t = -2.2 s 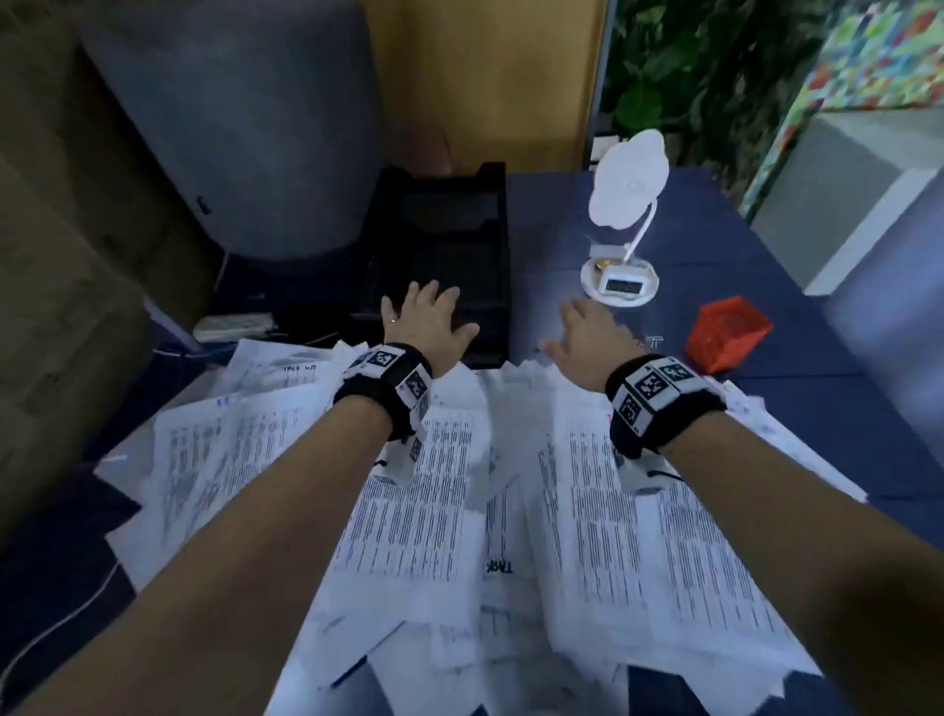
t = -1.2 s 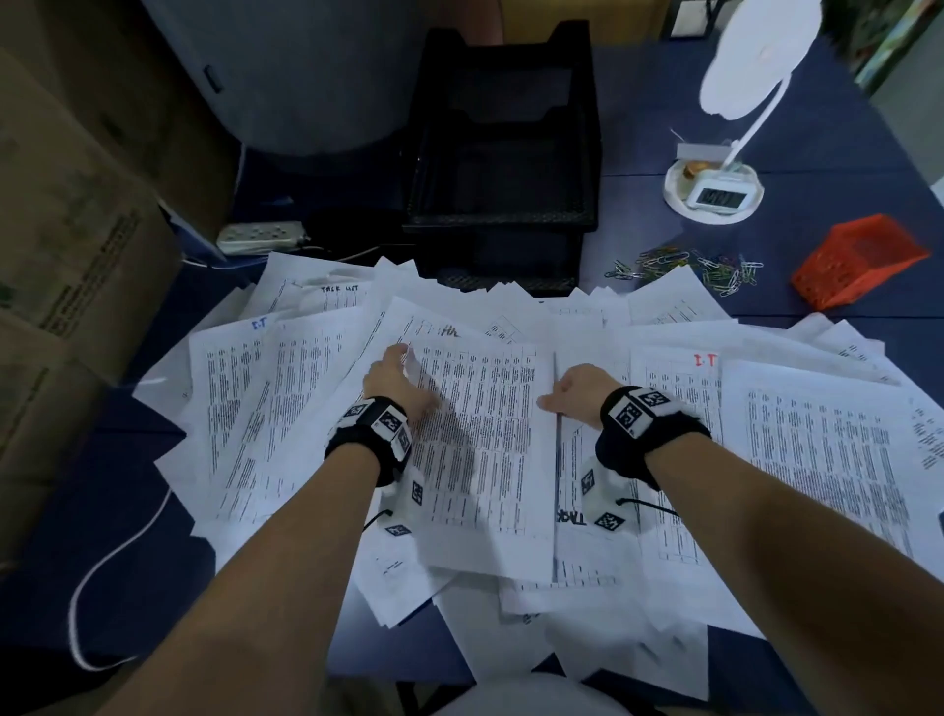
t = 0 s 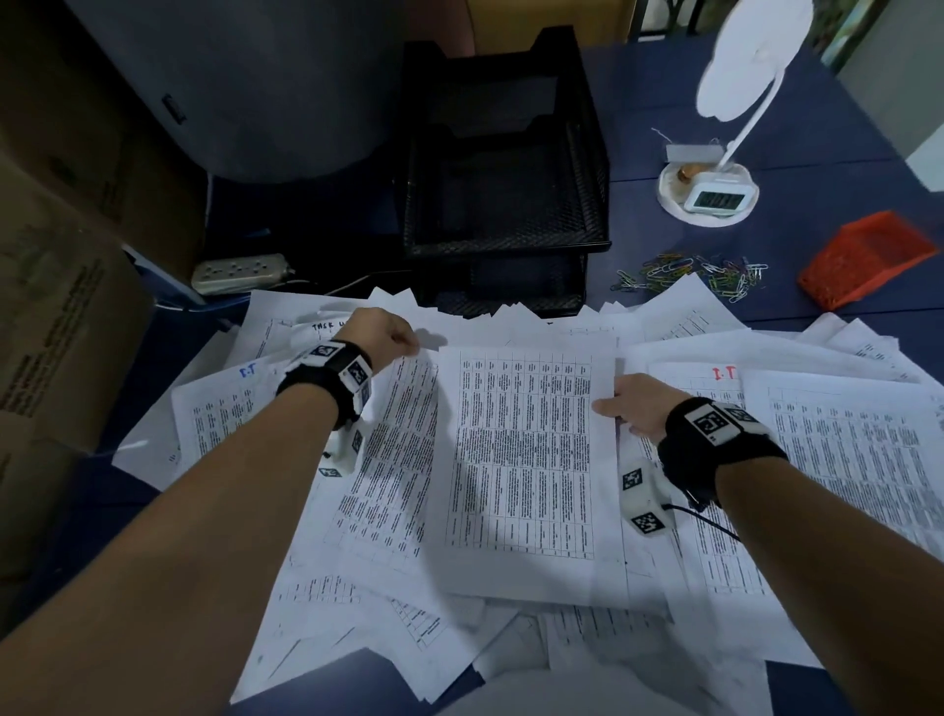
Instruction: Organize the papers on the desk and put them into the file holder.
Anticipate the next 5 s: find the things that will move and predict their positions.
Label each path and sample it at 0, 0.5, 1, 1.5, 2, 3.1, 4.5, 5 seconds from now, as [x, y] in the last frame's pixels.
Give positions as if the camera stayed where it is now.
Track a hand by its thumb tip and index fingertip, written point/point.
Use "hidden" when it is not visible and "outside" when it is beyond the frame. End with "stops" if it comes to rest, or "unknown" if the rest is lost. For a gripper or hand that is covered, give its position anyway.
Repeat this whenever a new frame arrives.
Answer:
printed sheet marked H.R.: [527, 465] [530, 482] [559, 492] [541, 454] [504, 417] [518, 324] [503, 269] [500, 228]
printed sheet with scribbled HR heading: [395, 458] [522, 343] [550, 330] [571, 326] [503, 267] hidden hidden hidden
left hand: [413, 345]/[414, 344] [464, 306]/[462, 314] [465, 376]/[452, 365] [458, 357]/[450, 366] [434, 341]/[419, 346] [457, 327]/[437, 299] [438, 337]/[425, 322] [441, 313]/[428, 291]
right hand: [592, 405]/[602, 416] [585, 393]/[588, 399] [615, 387]/[605, 378] [573, 402]/[580, 385] [576, 356]/[570, 341] [596, 318]/[600, 275] [568, 327]/[566, 317] [565, 301]/[567, 301]

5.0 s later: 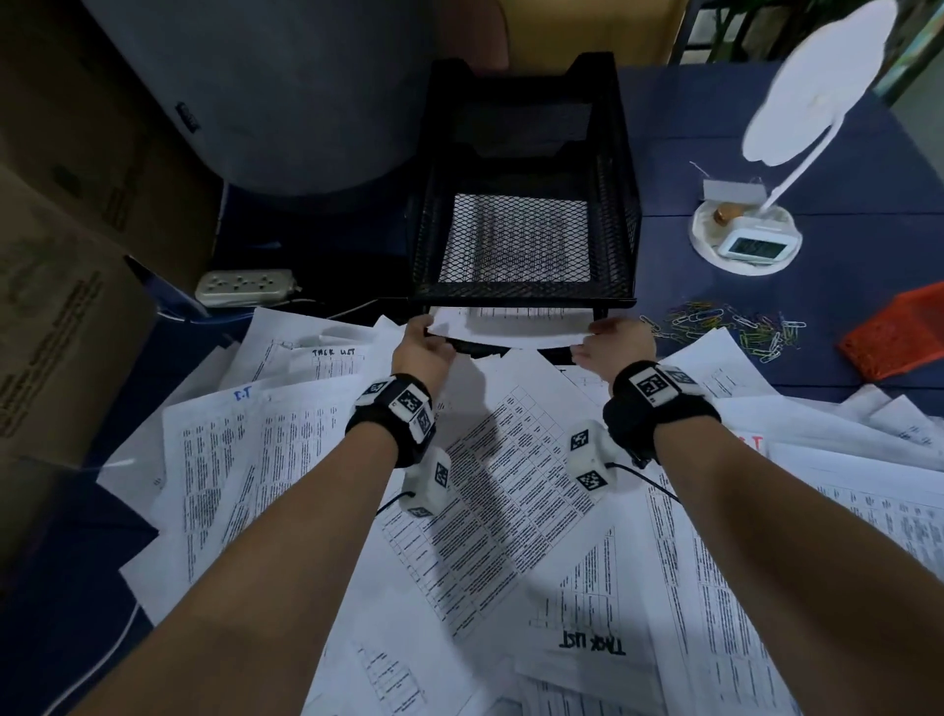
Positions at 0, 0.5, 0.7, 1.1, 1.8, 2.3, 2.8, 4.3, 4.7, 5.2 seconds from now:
printed sheet marked H.R.: [516, 269] [513, 325] stops
printed table sheet: [487, 495] [506, 492] [504, 492] [486, 333] [537, 202] [522, 213] [554, 146] hidden hidden hidden
printed table sheet: hidden hidden hidden [507, 601] [507, 601] [526, 583] [521, 421] [541, 218] [533, 208] [522, 215]
left hand: [447, 351]/[436, 325] [498, 455]/[468, 389] [490, 429]/[464, 394] [418, 298]/[413, 277] [424, 402]/[414, 389] [482, 464]/[461, 414] [415, 291]/[413, 271] [463, 298]/[431, 272] [447, 281]/[430, 273] [451, 279]/[435, 296]
right hand: [580, 349]/[583, 347] [573, 403]/[577, 392] [567, 385]/[574, 385] [608, 296]/[638, 290] [611, 255]/[612, 217] [588, 258]/[602, 248] [668, 232]/[631, 260] [622, 271]/[621, 249] [604, 269]/[609, 243] [603, 272]/[612, 284]

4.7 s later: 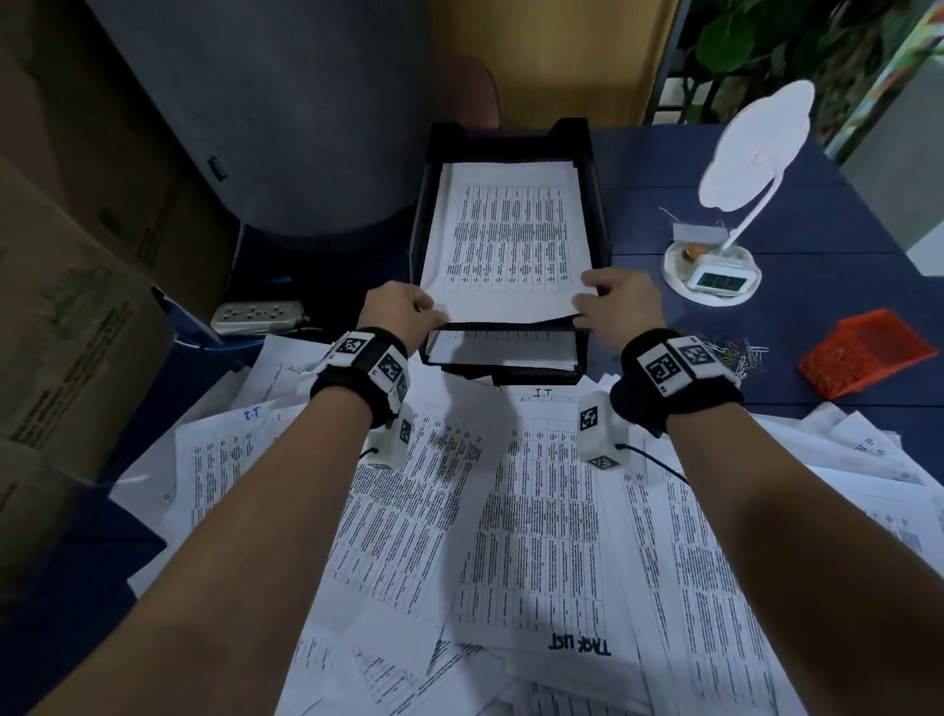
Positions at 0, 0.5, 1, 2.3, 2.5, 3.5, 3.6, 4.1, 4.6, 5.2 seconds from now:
printed table sheet: [410, 502] [410, 502] [400, 500] [420, 333] [481, 231] [508, 237] stops
printed sheet marked H.R.: hidden hidden hidden [346, 537] [346, 537] [372, 504] [373, 505] [409, 455] [482, 399] [492, 374]
left hand: [443, 308]/[428, 302] [447, 306]/[432, 322] [384, 433]/[345, 401] [335, 303]/[330, 303] [355, 297]/[353, 291] [383, 439]/[380, 387] [387, 449]/[379, 392] [401, 361]/[393, 355] [403, 404]/[381, 394] [438, 390]/[419, 373]
right hand: [581, 297]/[585, 276] [580, 300]/[589, 311] [532, 393]/[535, 412] [521, 410]/[523, 404] [548, 342]/[546, 337] [594, 300]/[586, 311] [586, 298]/[573, 299] [436, 447]/[445, 411] [536, 418]/[553, 413] [547, 372]/[558, 379]

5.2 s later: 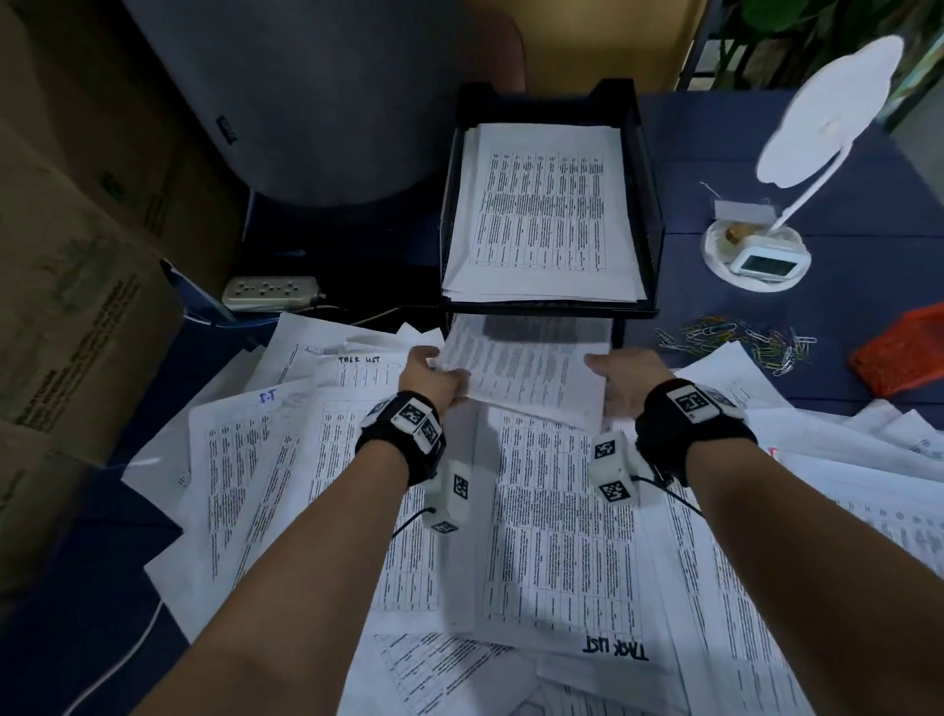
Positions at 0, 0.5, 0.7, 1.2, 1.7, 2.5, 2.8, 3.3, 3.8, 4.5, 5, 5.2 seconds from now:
printed sheet marked H.R.: [527, 362] [540, 348] [538, 340] [536, 336] [529, 333] hidden hidden hidden hidden hidden hidden hidden
printed table sheet: [406, 524] [406, 524] [400, 503] [402, 509] [412, 478] [535, 374] [528, 359] [524, 333] [533, 334] [533, 334] hidden hidden
HR sheet with red handwriting: hidden hidden hidden hidden hidden [393, 477] [388, 484] [390, 499] [380, 516] [435, 449] [525, 435] [549, 391]
HR sheet marked SECURITY in black: hidden hidden hidden hidden hidden hidden hidden hidden hidden [340, 540] [340, 540] [405, 483]
left hand: [465, 377]/[444, 357] [429, 432]/[428, 376] [425, 443]/[426, 378] [429, 449]/[432, 374] [436, 361]/[432, 365] [395, 382]/[390, 346] [400, 417]/[395, 356] [394, 407]/[391, 390] [401, 362]/[406, 365] [429, 352]/[424, 332] [436, 373]/[424, 339] [421, 400]/[418, 347]
right hand: [582, 361]/[592, 367] [613, 353]/[609, 359] [606, 328]/[611, 360] [611, 353]/[605, 370] [571, 339]/[583, 354] [611, 359]/[619, 350] [577, 345]/[596, 333] [593, 320]/[592, 338] [548, 370]/[554, 367] [478, 423]/[490, 401] [587, 382]/[572, 376] [631, 359]/[626, 353]

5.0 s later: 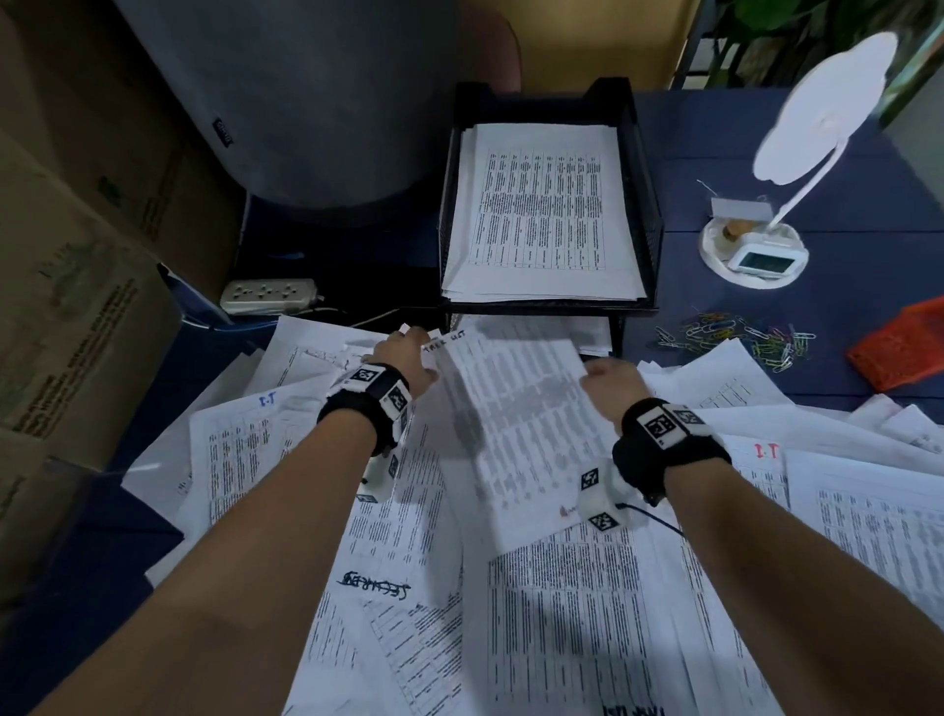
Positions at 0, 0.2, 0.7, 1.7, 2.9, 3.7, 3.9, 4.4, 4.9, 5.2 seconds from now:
HR sheet with red handwriting: [527, 435] [549, 391] [539, 367] hidden hidden hidden hidden hidden hidden hidden
HR sheet marked SECURITY in black: [401, 502] [407, 486] [398, 490] [485, 415] [541, 352] [547, 340] [544, 336] [535, 330] stops
printed sheet marked TASK LIST: [568, 598] [568, 598] [568, 598] [568, 598] [568, 598] [568, 598] [568, 598] [568, 598] [609, 621] [583, 598]
left hand: [437, 374]/[424, 340] [422, 401]/[417, 348] [414, 382]/[414, 377] [434, 327]/[391, 289] [483, 359]/[450, 325] [472, 356]/[471, 349] [466, 348]/[474, 349] [489, 377]/[489, 375] [535, 462]/[544, 434] [540, 416]/[539, 410]
right hand: [588, 381]/[572, 375] [632, 358]/[626, 351] [600, 353]/[606, 357] [536, 384]/[542, 376] [605, 336]/[603, 345] [604, 361]/[617, 355] [607, 360]/[603, 349] [613, 369]/[600, 368] [644, 473]/[630, 441] [644, 467]/[656, 431]

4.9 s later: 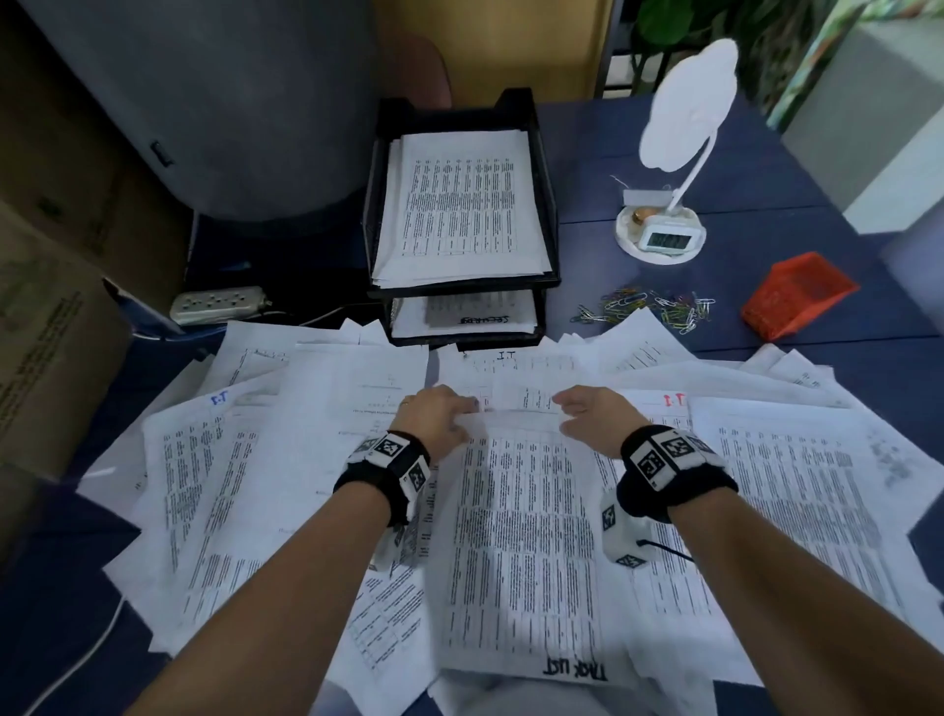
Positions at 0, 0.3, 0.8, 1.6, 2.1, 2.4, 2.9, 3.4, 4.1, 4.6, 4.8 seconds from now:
printed sheet marked TASK LIST: [528, 546] [497, 516] [433, 471] [478, 323] [470, 397] [488, 434] [486, 440] [489, 441] [489, 444] [495, 524] [540, 413]
sheet with sparse faint print: [339, 421] [339, 421] hidden hidden hidden [357, 456] [351, 459] [364, 457] [260, 346] [400, 350] [443, 452]
left hand: [469, 427]/[477, 402] [463, 380]/[465, 377] [412, 337]/[420, 339] [405, 317]/[392, 297] [375, 350]/[372, 348] [324, 437]/[280, 426] [320, 428]/[255, 408] [336, 403]/[285, 357] [233, 272]/[221, 275] [287, 301]/[281, 278] [366, 383]/[361, 372]
right hand: [564, 426]/[554, 401] [564, 421]/[575, 390] [523, 393]/[543, 358] [529, 326]/[530, 303] [527, 390]/[522, 379] [541, 432]/[546, 426] [541, 435]/[539, 428] [538, 432]/[537, 424] [537, 435]/[542, 428] [553, 426]/[550, 419] [535, 408]/[541, 413]

